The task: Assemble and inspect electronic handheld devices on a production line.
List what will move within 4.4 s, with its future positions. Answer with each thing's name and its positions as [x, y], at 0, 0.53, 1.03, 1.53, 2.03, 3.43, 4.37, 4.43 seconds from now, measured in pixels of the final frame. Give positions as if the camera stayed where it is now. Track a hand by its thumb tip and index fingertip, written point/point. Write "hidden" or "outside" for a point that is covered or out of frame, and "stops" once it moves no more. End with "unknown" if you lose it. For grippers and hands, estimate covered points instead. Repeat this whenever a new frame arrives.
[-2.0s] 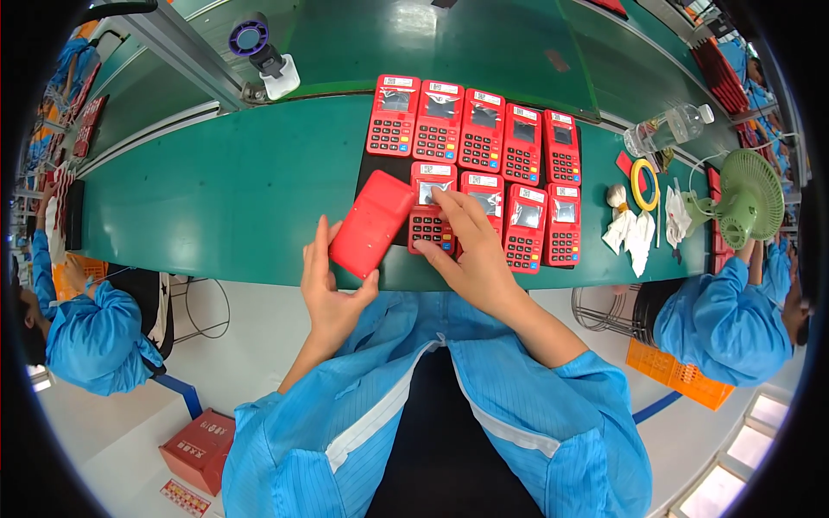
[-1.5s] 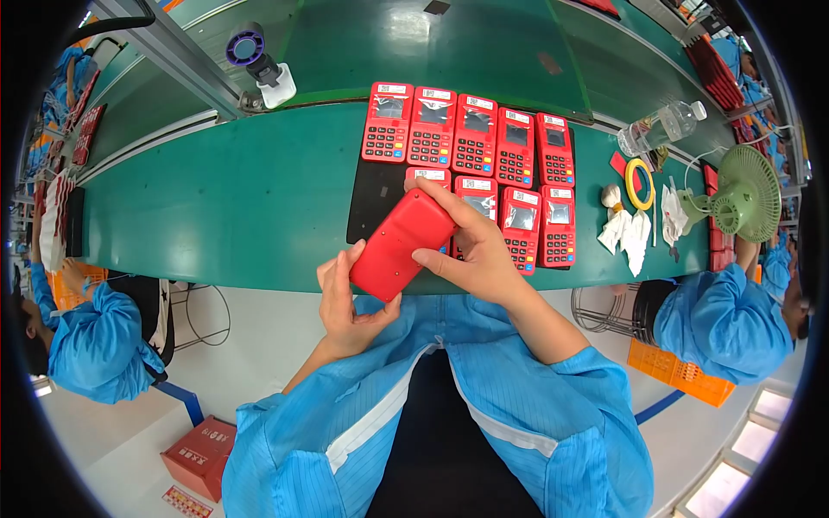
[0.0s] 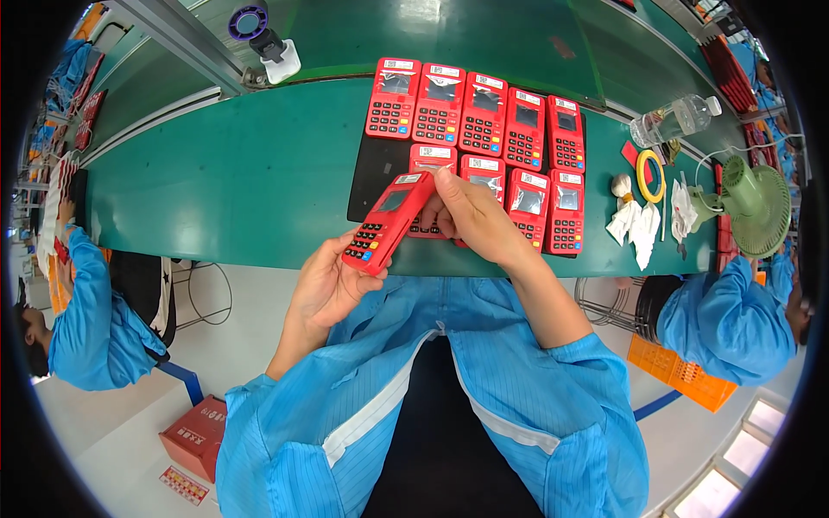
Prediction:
red payment terminal: [389, 223] [383, 178] [415, 163] [324, 206] [151, 212] [125, 219] [83, 218] [83, 218]
red payment terminal: [433, 168] [433, 168] [442, 186] [364, 219] [181, 213] [149, 219] [90, 216] [90, 216]
red payment terminal: [484, 181] [484, 181] [510, 186] [425, 216] [203, 213] [168, 218] [101, 215] [101, 215]
red payment terminal: [527, 208] [527, 208] [538, 208] [470, 232] [233, 219] [197, 222] [112, 214] [112, 214]
red payment terminal: [566, 212] [566, 212] [570, 207] [515, 225] [284, 189] [222, 221] [128, 212] [128, 212]
red payment terminal: [392, 98] [392, 98] [402, 92] [323, 125] [168, 145] [134, 154] [84, 162] [84, 162]
red payment terminal: [439, 105] [439, 105] [447, 99] [368, 127] [188, 140] [152, 149] [94, 158] [94, 158]
red payment terminal: [483, 114] [483, 114] [491, 110] [417, 130] [212, 137] [174, 145] [104, 156] [104, 156]
red payment terminal: [525, 128] [525, 128] [533, 125] [464, 139] [242, 133] [199, 142] [117, 152] [117, 152]
red payment terminal: [566, 133] [566, 133] [575, 130] [518, 135] [287, 118] [241, 135] [139, 147] [139, 147]
black foam mat: [466, 155] [466, 155] [489, 152] [422, 180] [227, 175] [193, 181] [115, 184] [115, 184]
left hand: [338, 232]/[375, 225] [353, 208]/[355, 179] [421, 250]/[369, 161] [344, 268]/[280, 202] [306, 217]/[280, 181] [295, 175]/[297, 140] [362, 157]/[359, 119] [400, 163]/[395, 121]
right hand: [439, 170]/[415, 188] [610, 193]/[607, 180] [574, 215]/[591, 194] [528, 242]/[552, 207] [333, 188]/[336, 164] [368, 153]/[353, 145] [376, 145]/[365, 138] [396, 141]/[388, 133]

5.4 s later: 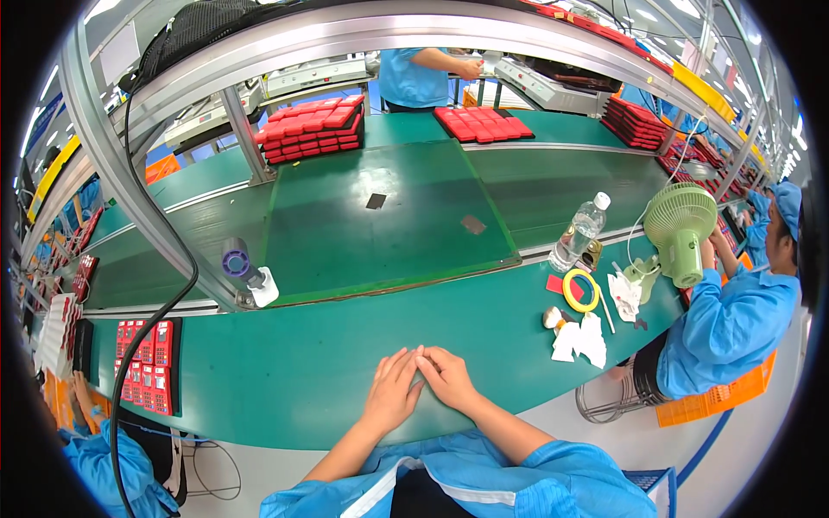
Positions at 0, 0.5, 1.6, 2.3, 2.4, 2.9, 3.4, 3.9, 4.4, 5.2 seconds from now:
black foam mat: [483, 126] [483, 126] [483, 126] [483, 126] [483, 126] [483, 126] [483, 126] [427, 186] [420, 213] [402, 364]
red payment terminal: hidden hidden hidden hidden hidden [399, 118] [399, 118] [389, 152] [369, 182] [317, 350]
red payment terminal: hidden hidden hidden hidden hidden [416, 124] [416, 124] [407, 159] [395, 187] [357, 343]
red payment terminal: hidden hidden hidden hidden hidden [433, 128] [433, 128] [429, 160] [420, 187] [383, 338]
red payment terminal: hidden hidden hidden hidden hidden [450, 126] [450, 126] [450, 158] [445, 186] [426, 324]
red payment terminal: hidden hidden hidden hidden hidden [466, 122] [466, 122] [470, 158] [469, 185] [462, 311]
red payment terminal: hidden hidden hidden hidden hidden [476, 135] [476, 135] [476, 202] [476, 232] [476, 382]
red payment terminal: hidden hidden hidden hidden hidden [443, 140] [443, 140] [448, 183] [443, 223] [435, 387]
red payment terminal: hidden hidden hidden hidden hidden [423, 140] [423, 140] [423, 186] [415, 228] [402, 397]
red payment terminal: hidden hidden hidden hidden hidden [404, 137] [404, 137] [399, 186] [386, 230] [367, 405]
red payment terminal: hidden hidden hidden hidden hidden [388, 131] [388, 131] [382, 175] [361, 219] [327, 400]

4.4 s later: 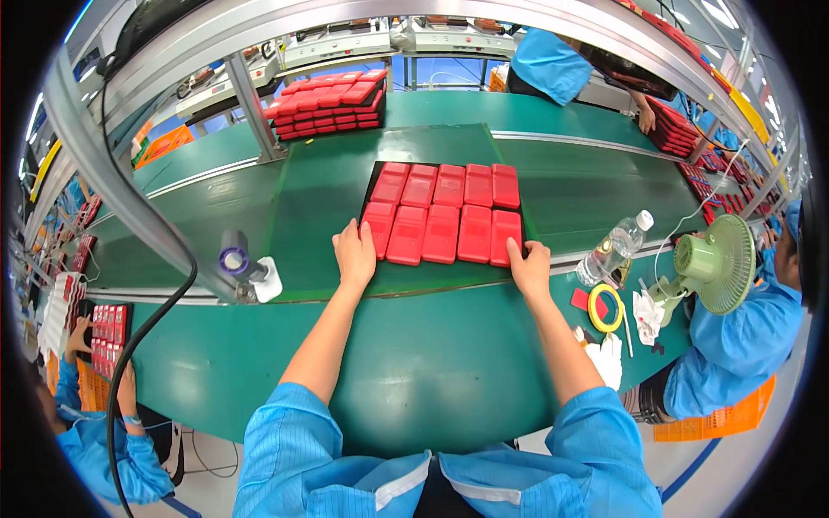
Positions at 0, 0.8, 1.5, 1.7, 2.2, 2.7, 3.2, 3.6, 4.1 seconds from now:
black foam mat: [444, 210] [412, 381] [412, 374] stops
red payment terminal: [390, 184] [327, 387] [325, 376] [320, 372] [314, 369] [310, 400] [335, 401] [315, 354] [328, 339]
red payment terminal: [420, 185] [366, 377] [356, 389] [356, 389] [356, 389] [356, 389] [356, 389] [356, 389] [357, 366]
red payment terminal: [449, 186] [397, 382] [373, 388] stops
red payment terminal: [478, 186] [447, 348] [446, 338] stops
red payment terminal: [505, 186] [483, 334] [486, 324] stops
red payment terminal: [505, 238] [490, 408] [495, 389] stops
red payment terminal: [474, 234] [440, 425] [428, 440] stops
red payment terminal: [440, 234] [409, 420] stops
red payment terminal: [407, 236] [363, 440] [349, 449] stops
red payment terminal: [377, 229] [329, 435] [319, 449] stops
left hand: [364, 222]/[354, 219] [337, 420]/[309, 396] [355, 376]/[313, 342] [357, 376]/[310, 341] [358, 375]/[311, 337] [361, 381]/[306, 340] [342, 385]/[350, 354] [302, 350]/[327, 338] [307, 334]/[310, 319]
right hand: [509, 240]/[528, 243] [520, 408]/[532, 388] [342, 327]/[341, 303] [365, 308]/[353, 291] [367, 312]/[351, 295] [398, 345]/[380, 325] [404, 352]/[379, 326] [394, 361]/[389, 313] [397, 377]/[366, 302]

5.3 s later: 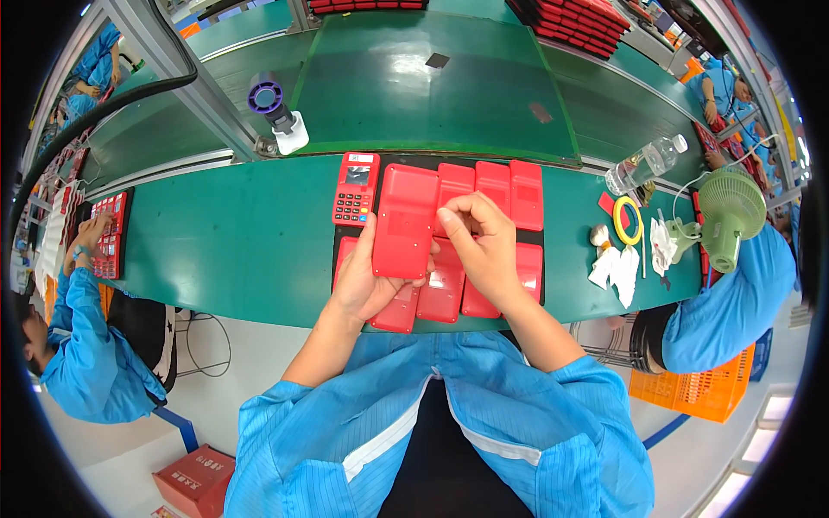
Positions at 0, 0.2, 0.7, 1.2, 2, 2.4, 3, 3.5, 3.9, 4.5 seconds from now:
red payment terminal: [405, 220] [400, 214] [399, 193] [403, 218] [394, 191] [400, 183] stops
red payment terminal: [455, 188] [455, 188] [455, 188] [455, 188] [455, 188] [460, 205] [462, 207] [451, 199] [435, 195] [438, 194]
red payment terminal: [494, 190] [494, 190] [494, 190] [494, 190] [494, 190] [494, 190] [494, 190] [494, 190] [494, 190] [477, 199]
left hand: [365, 214]/[423, 219] [368, 213]/[410, 207] [408, 223]/[382, 187] [369, 243]/[412, 212] [402, 219]/[376, 176] [408, 208]/[387, 159] [404, 241]/[423, 208] [447, 256]/[414, 194] [429, 231]/[410, 191] [422, 234]/[418, 206]
right hand: [443, 213]/[444, 214] [419, 237]/[431, 212] [411, 235]/[420, 187] [404, 214]/[417, 196] [479, 179]/[490, 192] [454, 240]/[442, 160] [421, 260]/[445, 142] [460, 208]/[450, 192] [446, 194]/[447, 193] [468, 233]/[452, 156]

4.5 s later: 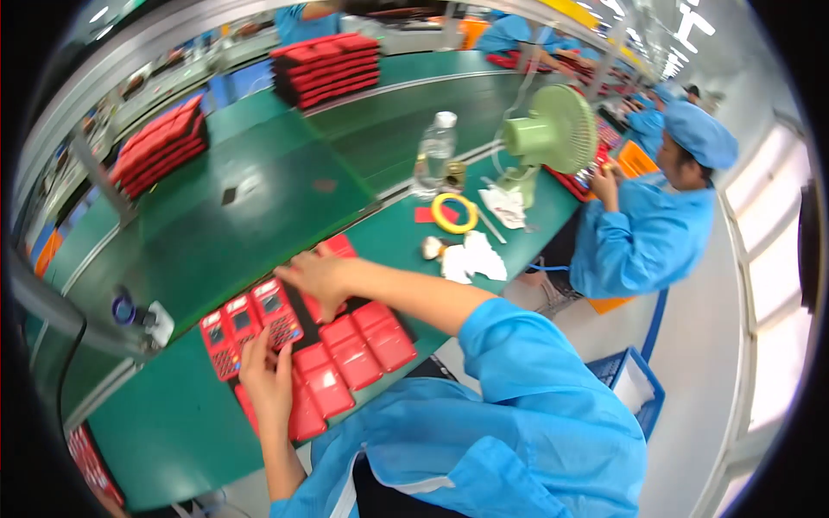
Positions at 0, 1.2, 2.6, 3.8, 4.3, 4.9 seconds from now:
red payment terminal: [315, 291] [293, 314] [297, 288] stops
red payment terminal: [341, 254] [341, 254] [325, 286] [346, 289] [340, 272] [341, 271]
left hand: [286, 346]/[269, 328] [329, 347]/[294, 312] [314, 329]/[303, 305] [361, 344]/[322, 302] [321, 373]/[306, 347] [341, 350]/[353, 331]
right hand: [329, 320]/[280, 267] [315, 351]/[304, 307] [317, 295]/[325, 234] [355, 286]/[351, 283] [366, 280]/[371, 256] [396, 369]/[376, 284]

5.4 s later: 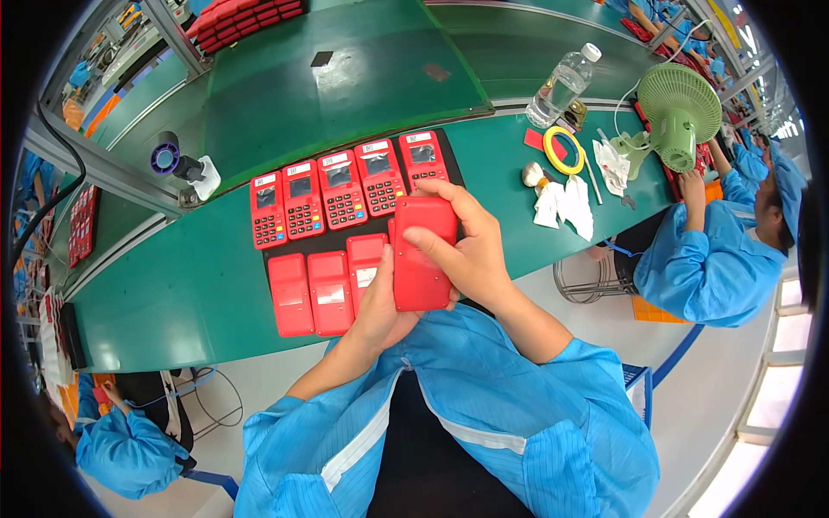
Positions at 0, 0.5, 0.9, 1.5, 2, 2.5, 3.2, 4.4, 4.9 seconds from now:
red payment terminal: [424, 253] [392, 229] [392, 226] [391, 219] [381, 213] [361, 214] [359, 210] [378, 196] [363, 205]
cloth-wrapped cleaning swab: [540, 186] [540, 186] [540, 186] [540, 186] [540, 186] [540, 186] [600, 142] [576, 175] [424, 254]
left hand: [379, 242]/[439, 239] [350, 223]/[420, 218] [348, 219]/[410, 205] [347, 217]/[412, 206] [340, 215]/[399, 202] [318, 217]/[377, 200] [315, 212]/[373, 198] [331, 199]/[395, 189] [326, 209]/[385, 189]
right hand: [414, 236]/[424, 183] [469, 228]/[462, 228] [434, 251]/[441, 223] [415, 269]/[435, 188] [410, 249]/[412, 197] [430, 218]/[431, 179] [602, 121]/[592, 117] [581, 141]/[564, 140] [402, 256]/[409, 238]

